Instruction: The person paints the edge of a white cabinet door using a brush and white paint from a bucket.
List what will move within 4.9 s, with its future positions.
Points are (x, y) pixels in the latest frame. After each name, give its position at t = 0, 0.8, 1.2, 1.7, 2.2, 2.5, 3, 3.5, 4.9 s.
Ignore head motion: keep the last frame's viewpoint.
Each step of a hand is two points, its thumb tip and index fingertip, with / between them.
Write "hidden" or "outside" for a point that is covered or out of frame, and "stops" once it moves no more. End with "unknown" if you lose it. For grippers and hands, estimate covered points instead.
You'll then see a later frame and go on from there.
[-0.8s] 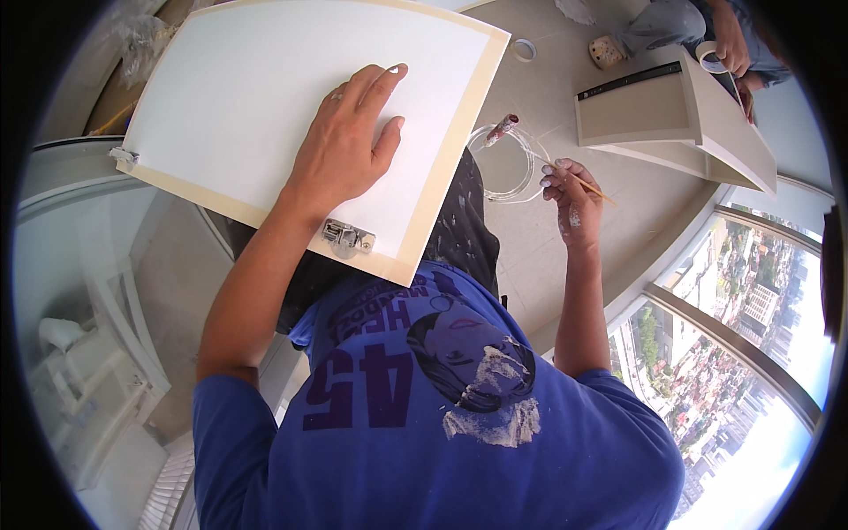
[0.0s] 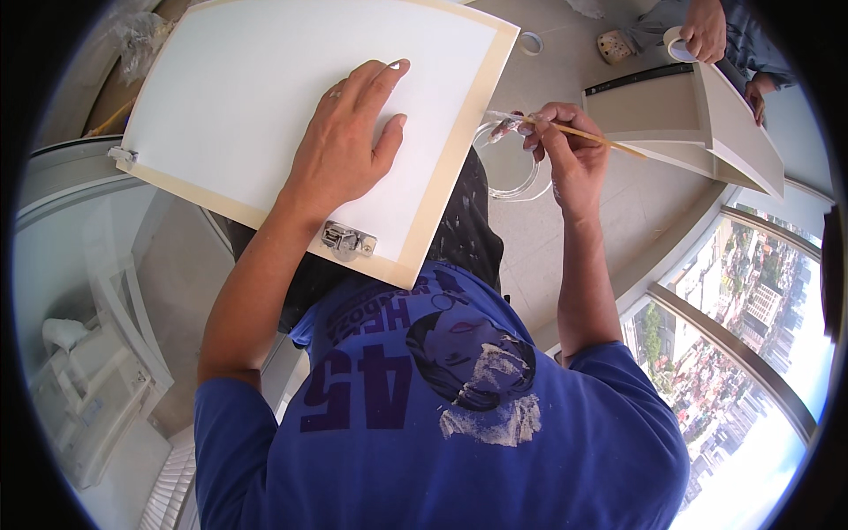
thin wooden paintbrush: (572, 131) (574, 115) (572, 117) (573, 114) (574, 104) (574, 107) (574, 105) (575, 99) (577, 96)
right hand: (542, 120)/(536, 116) (540, 106)/(535, 101) (538, 109)/(530, 105) (540, 105)/(533, 98) (541, 95)/(537, 89) (542, 97)/(536, 91) (542, 93)/(536, 88) (543, 87)/(538, 83) (545, 85)/(538, 80)

